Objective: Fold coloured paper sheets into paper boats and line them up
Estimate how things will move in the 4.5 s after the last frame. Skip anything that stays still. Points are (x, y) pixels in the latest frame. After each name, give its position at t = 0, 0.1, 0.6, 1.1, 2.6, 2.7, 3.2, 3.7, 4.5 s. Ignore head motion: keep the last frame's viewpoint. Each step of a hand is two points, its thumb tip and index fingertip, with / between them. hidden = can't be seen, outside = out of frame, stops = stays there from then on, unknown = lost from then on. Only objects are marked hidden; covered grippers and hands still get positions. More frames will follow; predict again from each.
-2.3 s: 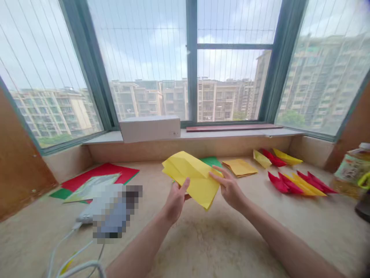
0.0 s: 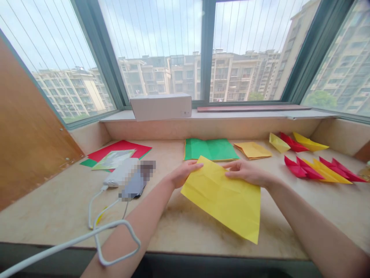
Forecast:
yellow paper sheet: (224, 196) (224, 193) (214, 163) (214, 160) (208, 156) (206, 156) (206, 146) (210, 145) (215, 179)
left hand: (204, 164)/(210, 167) (206, 168)/(209, 167) (196, 151)/(197, 149) (201, 156)/(198, 147) (201, 155)/(210, 153) (202, 157)/(208, 151) (209, 166)/(213, 153) (210, 164)/(214, 156) (210, 162)/(213, 159)
right hand: (227, 176)/(218, 171) (228, 172)/(219, 168) (231, 153)/(228, 147) (230, 154)/(226, 152) (226, 167)/(213, 163) (222, 172)/(211, 168) (223, 163)/(221, 164) unknown

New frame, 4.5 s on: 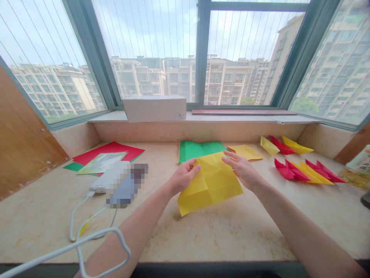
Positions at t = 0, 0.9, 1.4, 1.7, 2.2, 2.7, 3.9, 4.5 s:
yellow paper sheet: (209, 183) (199, 187) (201, 191) (202, 162) (215, 158) (213, 163) (206, 164) (203, 156)
left hand: (205, 166)/(207, 163) (200, 162)/(199, 166) (202, 165)/(198, 168) (191, 154)/(188, 158) (204, 165)/(199, 165) (215, 179)/(216, 174) (210, 173)/(204, 163) (199, 160)/(201, 154)
right hand: (223, 157)/(219, 153) (220, 175)/(202, 171) (219, 171)/(205, 167) (221, 161)/(223, 144) (215, 162)/(226, 143) (215, 164)/(221, 146) (212, 170)/(208, 161) (208, 176)/(204, 160)

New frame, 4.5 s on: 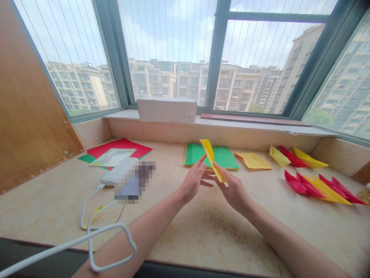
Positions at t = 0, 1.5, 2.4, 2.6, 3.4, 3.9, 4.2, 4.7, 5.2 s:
yellow paper sheet: (212, 160) (217, 167) (200, 163) (200, 163) (202, 165) (202, 162) (202, 161) (202, 158) (204, 158)
left hand: (208, 164)/(209, 158) (220, 180)/(222, 168) (210, 164)/(210, 162) (207, 163)/(207, 162) (201, 160)/(203, 158) (200, 158)/(204, 156) (201, 159)/(203, 156) (198, 157)/(206, 154) (205, 162)/(203, 153)
right hand: (215, 181)/(213, 165) (218, 173)/(219, 167) (215, 190)/(207, 168) (215, 186)/(208, 168) (224, 179)/(216, 169) (225, 177)/(218, 166) (225, 177)/(219, 164) (224, 176)/(218, 162) (227, 174)/(229, 156)

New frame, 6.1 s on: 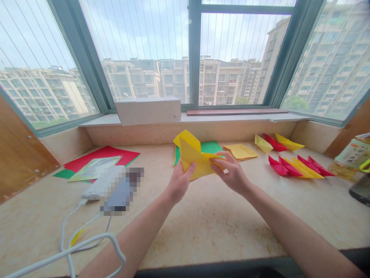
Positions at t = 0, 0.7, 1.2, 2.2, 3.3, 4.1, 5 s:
left hand: (196, 163)/(193, 153) (191, 159)/(186, 151) (192, 160)/(185, 151) (197, 163)/(197, 156) (198, 165)/(199, 160) (185, 155)/(187, 150) (176, 151)/(182, 148)
right hand: (215, 167)/(209, 161) (214, 171)/(213, 154) (212, 168)/(216, 146) (216, 166)/(215, 162) (217, 162)/(215, 160) (218, 163)/(212, 156) (218, 165)/(210, 159)

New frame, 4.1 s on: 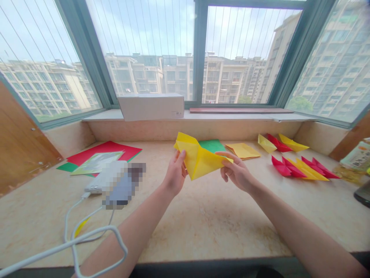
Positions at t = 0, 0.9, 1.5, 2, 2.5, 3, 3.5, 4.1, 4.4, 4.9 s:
yellow paper sheet: (198, 158) (195, 159) (193, 162) (192, 162) (198, 157) (204, 153) (208, 157) (207, 155) (207, 155) (214, 148)
left hand: (188, 152)/(190, 147) (179, 148)/(185, 145) (179, 151)/(176, 144) (177, 151)/(171, 143) (180, 153)/(182, 145) (183, 156)/(185, 154) (185, 162)/(190, 161) (185, 159)/(188, 155) (188, 160)/(188, 157) (192, 159)/(192, 149)
right hand: (222, 161)/(215, 154) (221, 163)/(213, 156) (219, 167)/(208, 158) (215, 167)/(206, 159) (222, 161)/(215, 155) (228, 153)/(224, 161) (227, 154)/(223, 153) (229, 158)/(220, 159) (232, 156)/(224, 160) (241, 149)/(234, 158)

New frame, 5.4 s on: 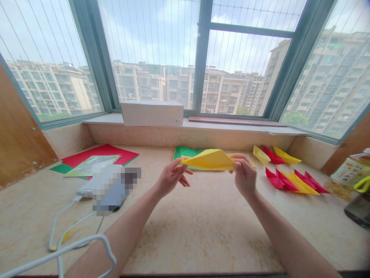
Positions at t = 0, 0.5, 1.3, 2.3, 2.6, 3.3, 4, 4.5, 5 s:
yellow paper sheet: (210, 161) (206, 167) (205, 165) (202, 177) (198, 174) (201, 165) (203, 168) (198, 158) (202, 155)
left hand: (187, 166)/(189, 159) (188, 172)/(189, 170) (189, 171)/(190, 165) (193, 184)/(197, 175) (188, 177)/(198, 170) (187, 173)/(195, 169) (191, 177)/(197, 174) (186, 167)/(184, 155) (184, 162)/(180, 157)
right hand: (236, 163)/(229, 167) (235, 170)/(226, 169) (235, 171)/(224, 170) (217, 176)/(213, 177) (214, 180)/(209, 175) (217, 177)/(219, 161) (222, 170)/(218, 170) (225, 163)/(224, 166) (229, 160)/(227, 162)

